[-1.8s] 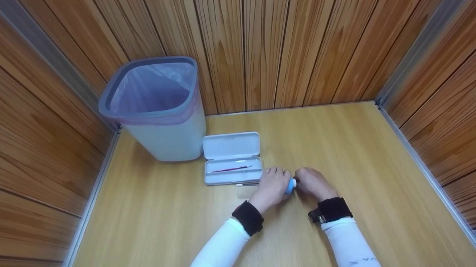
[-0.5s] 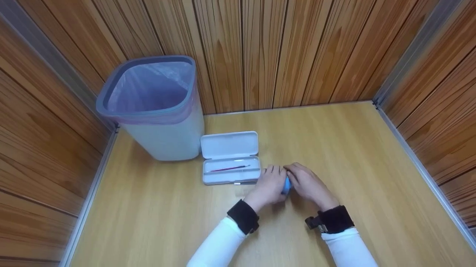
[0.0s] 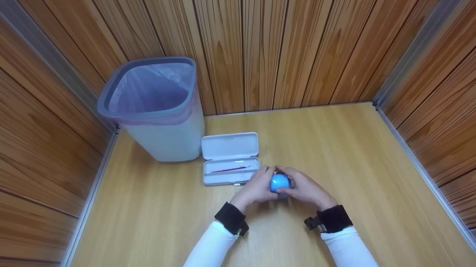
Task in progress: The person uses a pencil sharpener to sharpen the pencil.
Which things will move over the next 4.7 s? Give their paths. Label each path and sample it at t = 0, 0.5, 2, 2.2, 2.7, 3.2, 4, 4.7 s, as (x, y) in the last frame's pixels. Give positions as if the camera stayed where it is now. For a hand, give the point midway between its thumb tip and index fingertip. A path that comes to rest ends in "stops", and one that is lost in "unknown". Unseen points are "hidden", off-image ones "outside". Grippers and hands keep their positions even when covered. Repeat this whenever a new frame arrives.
black pencil: (242, 184) (253, 184) (259, 184) (259, 185) (257, 185) (256, 186) (231, 163) (233, 166)
left hand: (282, 183) (273, 187) (266, 185) (266, 186) (263, 187) (259, 189) (231, 164) (235, 165)
right hand: (280, 179) (281, 183) (269, 184) stops

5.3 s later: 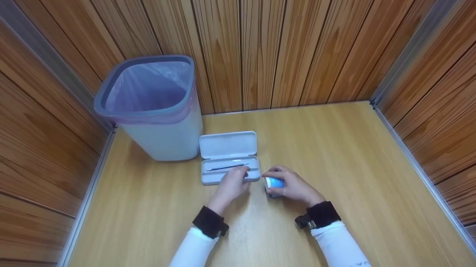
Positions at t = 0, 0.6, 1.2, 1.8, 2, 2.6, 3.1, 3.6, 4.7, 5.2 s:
clear plastic shavings drawer: hidden (272, 195) (268, 192) (268, 190) (267, 190) (263, 188) (255, 189) (239, 167) (160, 92) (163, 94)

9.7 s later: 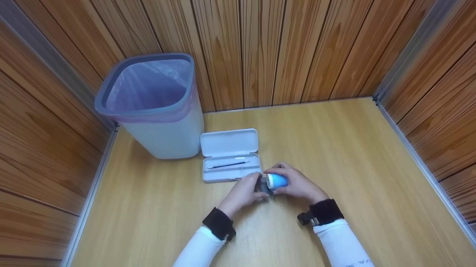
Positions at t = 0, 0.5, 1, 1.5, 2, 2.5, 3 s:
clear plastic shavings drawer: (264, 185) (268, 187) (269, 189) (270, 190) (272, 190) (272, 189) (276, 181)
left hand: (269, 187) (271, 188) (271, 189) (273, 187) (268, 193) (265, 196) (276, 171)
right hand: (272, 182) (272, 182) (271, 181) (270, 183) (271, 181) (274, 181) (276, 172)

